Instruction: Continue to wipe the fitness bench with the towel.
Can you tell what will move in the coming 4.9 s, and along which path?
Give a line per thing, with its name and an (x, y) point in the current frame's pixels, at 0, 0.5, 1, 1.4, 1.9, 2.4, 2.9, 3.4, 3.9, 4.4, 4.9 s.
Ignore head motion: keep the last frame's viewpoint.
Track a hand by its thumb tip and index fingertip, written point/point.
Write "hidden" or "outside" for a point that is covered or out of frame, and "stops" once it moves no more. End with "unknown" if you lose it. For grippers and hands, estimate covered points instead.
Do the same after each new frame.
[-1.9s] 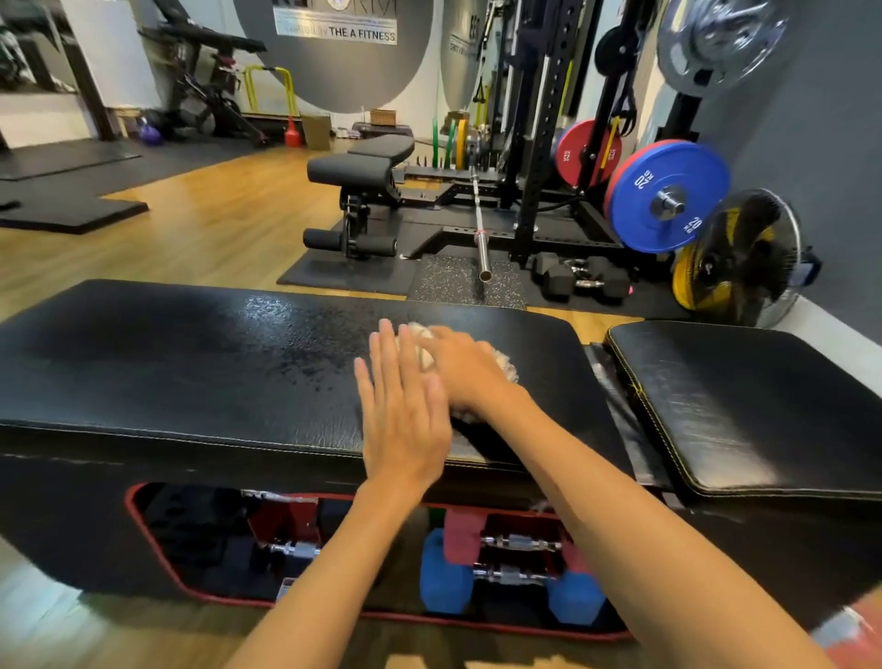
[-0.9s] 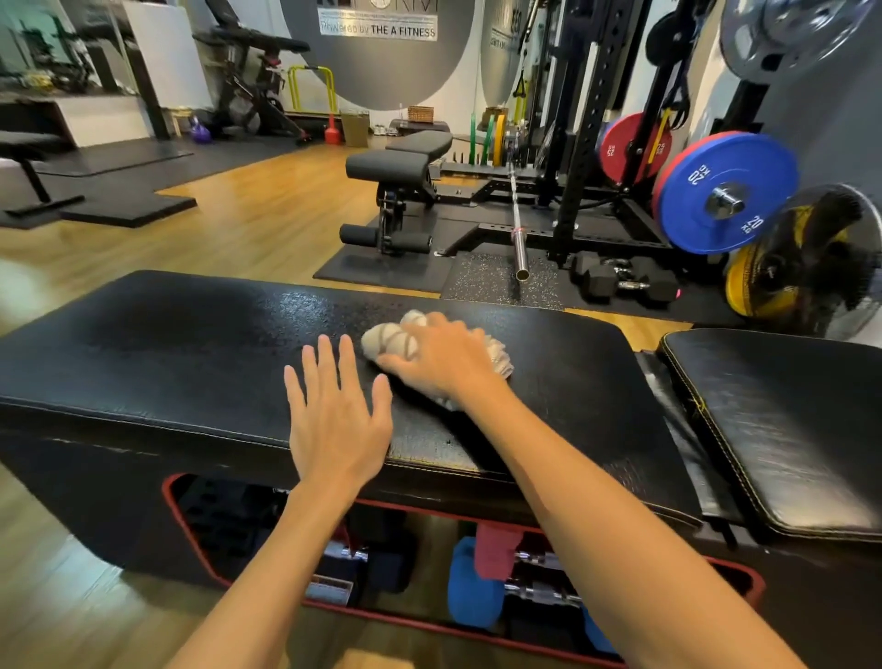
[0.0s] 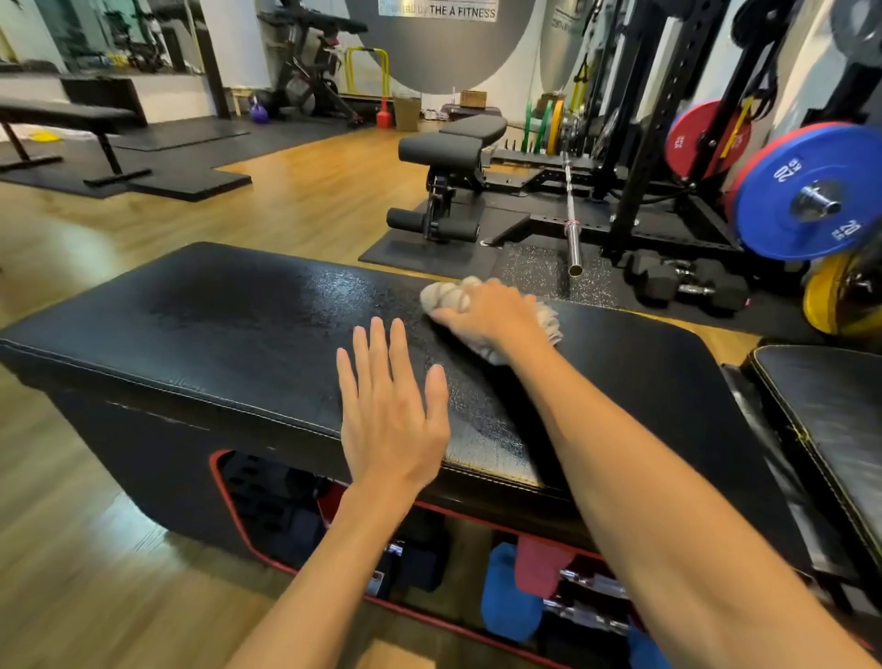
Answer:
cream towel with diamond pattern: (485, 319) (548, 418) (661, 374) (686, 415) (718, 459) (677, 483) (533, 437) (458, 411) (427, 329) (409, 337) (392, 384)
left hand: (434, 363)/(394, 320) (425, 362)/(382, 321) (433, 364)/(389, 325) (443, 370)/(400, 335) (624, 449)/(579, 386) (589, 437)/(573, 408) (418, 400)/(405, 381) (354, 379)/(337, 347) (325, 339)/(304, 308) (312, 340)/(319, 339) (290, 332)/(312, 339)
right hand: (430, 312)/(465, 305) (494, 418)/(499, 367) (599, 354)/(622, 343) (634, 398)/(646, 366) (673, 437)/(674, 389) (612, 457)/(630, 409) (472, 426)/(498, 389) (392, 400)/(421, 365) (369, 317)/(399, 305) (352, 334)/(382, 310) (324, 379)/(352, 356)

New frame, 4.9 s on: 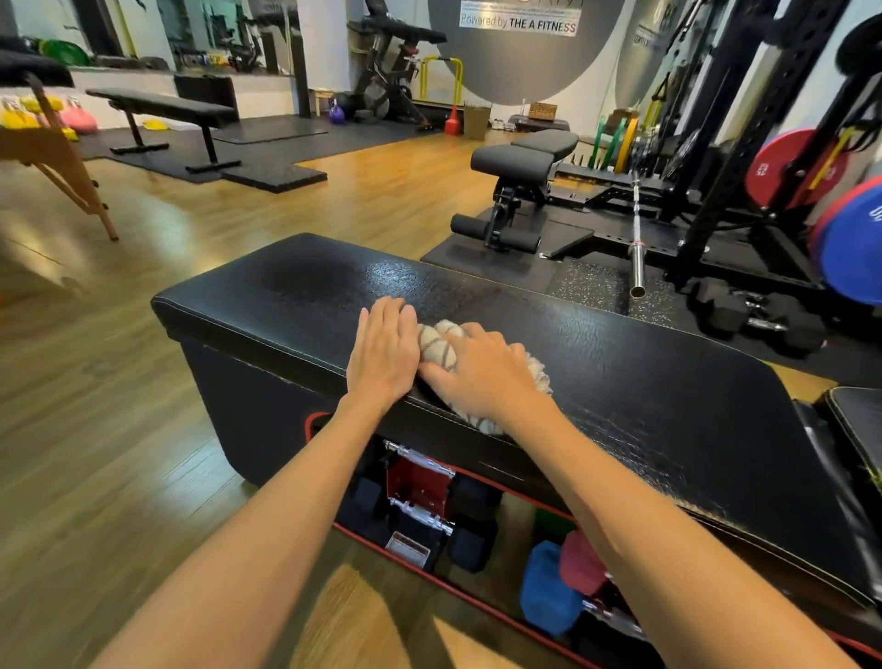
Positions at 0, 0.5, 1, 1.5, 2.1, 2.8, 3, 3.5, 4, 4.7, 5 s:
cream towel with diamond pattern: (477, 374) (489, 298) (480, 318) (481, 381) (569, 311) (421, 334) (429, 363) (432, 351) (417, 273) (389, 355) (402, 297)
left hand: (399, 317)/(411, 326) (411, 311)/(392, 297) (400, 314)/(394, 319) (398, 319)/(391, 324) (356, 313)/(351, 298) (354, 303)/(356, 297) (352, 307)/(357, 295) (345, 308)/(342, 306) (338, 302)/(341, 288) (299, 300)/(307, 290) (264, 282)/(234, 266)
right hand: (422, 361)/(441, 345) (449, 288)/(476, 291) (435, 311)/(461, 301) (426, 374)/(451, 349) (519, 296)/(551, 302) (359, 331)/(383, 329) (368, 364)/(392, 358) (378, 348)/(390, 315) (376, 270)/(404, 268) (342, 361)/(356, 325) (357, 294)/(387, 294)

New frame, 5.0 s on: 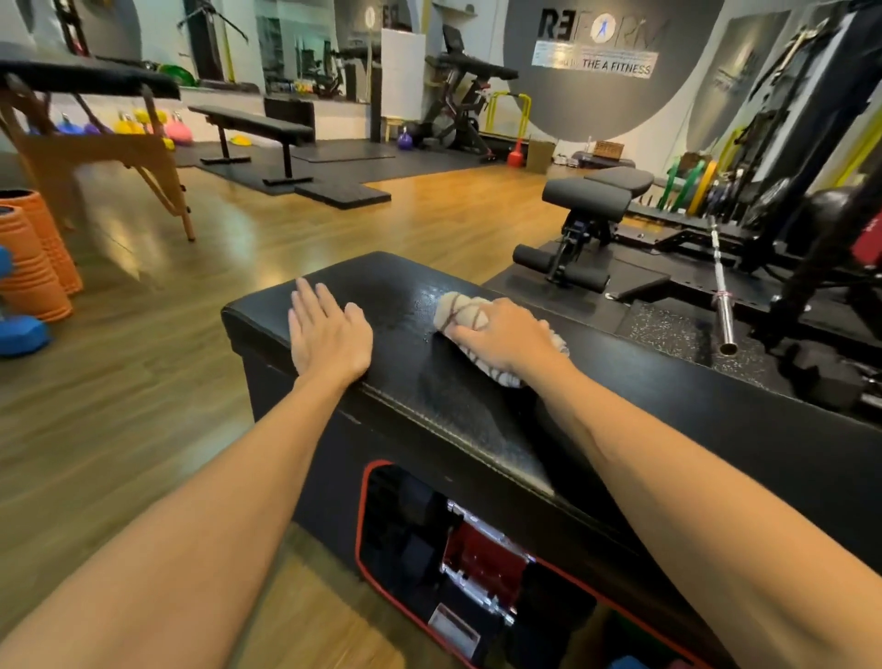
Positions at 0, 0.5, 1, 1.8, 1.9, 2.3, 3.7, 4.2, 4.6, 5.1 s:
cream towel with diamond pattern: (493, 337) (481, 294) (442, 316) (455, 366) (462, 343) (452, 284) (432, 272) (356, 312) (388, 351) (409, 273)
left hand: (342, 304)/(312, 283) (348, 305)/(322, 285) (339, 306)/(324, 289) (327, 308)/(309, 296) (330, 307)/(312, 293) (329, 306)/(315, 295) (268, 295)/(263, 290) (259, 290)/(249, 285) (256, 292)/(242, 286) (253, 301)/(226, 300)
right hand: (444, 328)/(475, 330) (433, 286)/(459, 295) (395, 310)/(414, 296) (404, 359)/(418, 336) (418, 334)/(438, 321) (410, 270)/(431, 278) (387, 262)/(410, 268) (304, 306)/(328, 300) (338, 349)/(351, 334) (365, 263)/(392, 272)

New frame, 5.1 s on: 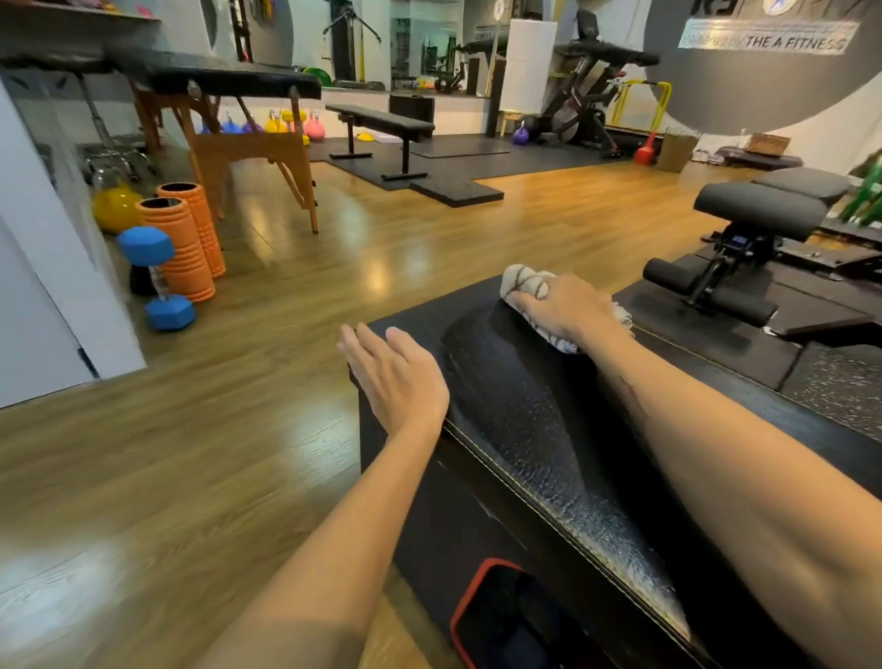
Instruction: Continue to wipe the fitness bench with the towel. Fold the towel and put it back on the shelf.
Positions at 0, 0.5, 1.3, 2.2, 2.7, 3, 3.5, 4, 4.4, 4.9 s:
cream towel with diamond pattern: (560, 308) (482, 364) (558, 288) (437, 340) (591, 476) (538, 435) (431, 338) (605, 458) (702, 514) (652, 475)
left hand: (382, 334)/(353, 326) (376, 338)/(352, 331) (380, 357)/(352, 326) (378, 355)/(354, 325) (378, 359)/(345, 331) (371, 347)/(353, 321) (374, 370)/(369, 345) (369, 365)/(369, 342) (589, 396)/(580, 365) (559, 400)/(569, 386)
right hand: (507, 292)/(536, 303) (429, 362)/(448, 341) (513, 278)/(540, 288) (379, 340)/(401, 335) (527, 477)/(521, 425) (465, 435)/(477, 376) (376, 334)/(403, 315) (545, 452)/(550, 389) (626, 508)/(628, 427) (574, 460)/(579, 411)

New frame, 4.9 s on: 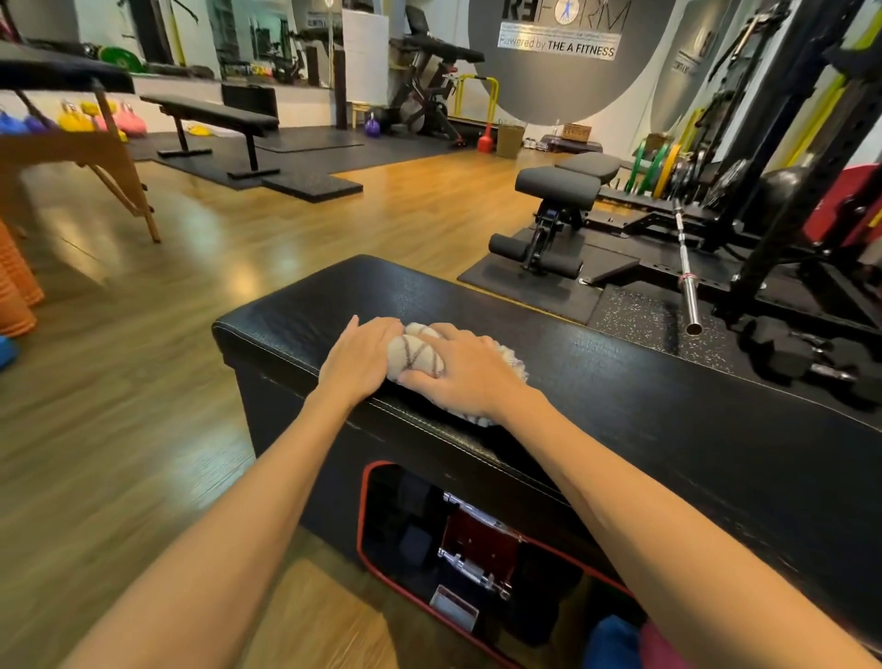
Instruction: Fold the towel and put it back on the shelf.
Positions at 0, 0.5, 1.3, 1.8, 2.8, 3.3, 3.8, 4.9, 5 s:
cream towel with diamond pattern: (449, 368) (465, 387) (481, 370) (483, 369) (486, 338) (513, 209) (486, 332) (480, 317) (483, 318)
left hand: (392, 338)/(401, 329) (433, 348)/(431, 336) (390, 331)/(374, 321) (424, 323)/(419, 307) (462, 275)/(468, 269) (455, 167)/(451, 152) (434, 330)/(427, 357) (534, 342)/(492, 335) (509, 335)/(479, 327)
right hand: (396, 368)/(404, 340) (456, 353)/(449, 332) (606, 394)/(586, 404) (551, 339)/(553, 302) (504, 360)/(532, 341) (627, 174)/(596, 145) (514, 357)/(529, 377) (550, 339)/(540, 298) (558, 345)/(550, 321)

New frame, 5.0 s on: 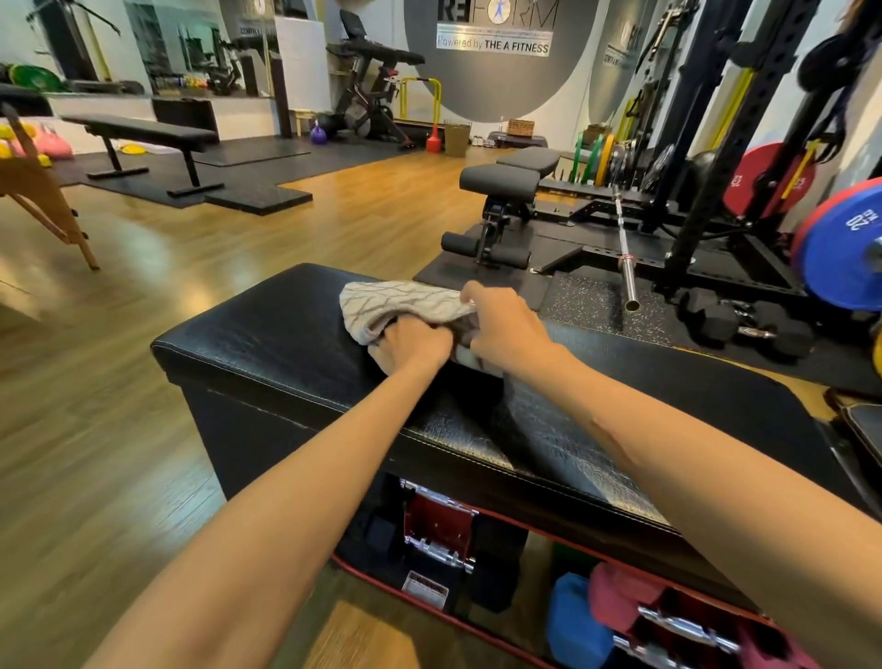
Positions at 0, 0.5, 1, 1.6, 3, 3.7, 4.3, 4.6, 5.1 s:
cream towel with diamond pattern: (413, 312) (437, 304) (446, 325) (478, 392) (473, 378) (471, 379) (473, 360) (484, 389) (486, 379)
left hand: (438, 325)/(413, 321) (340, 276)/(341, 279) (344, 323)/(355, 300) (332, 417)/(313, 381) (415, 318)/(405, 296) (455, 336)/(429, 313) (458, 320)/(452, 304) (472, 355)/(463, 326) (487, 347)/(477, 320)
right hand: (482, 329)/(473, 308) (538, 314)/(534, 306) (585, 355)/(586, 341) (620, 439)/(615, 400) (582, 355)/(591, 336) (479, 355)/(495, 332) (480, 339)/(495, 317) (493, 374)/(507, 345) (493, 360)/(507, 334)

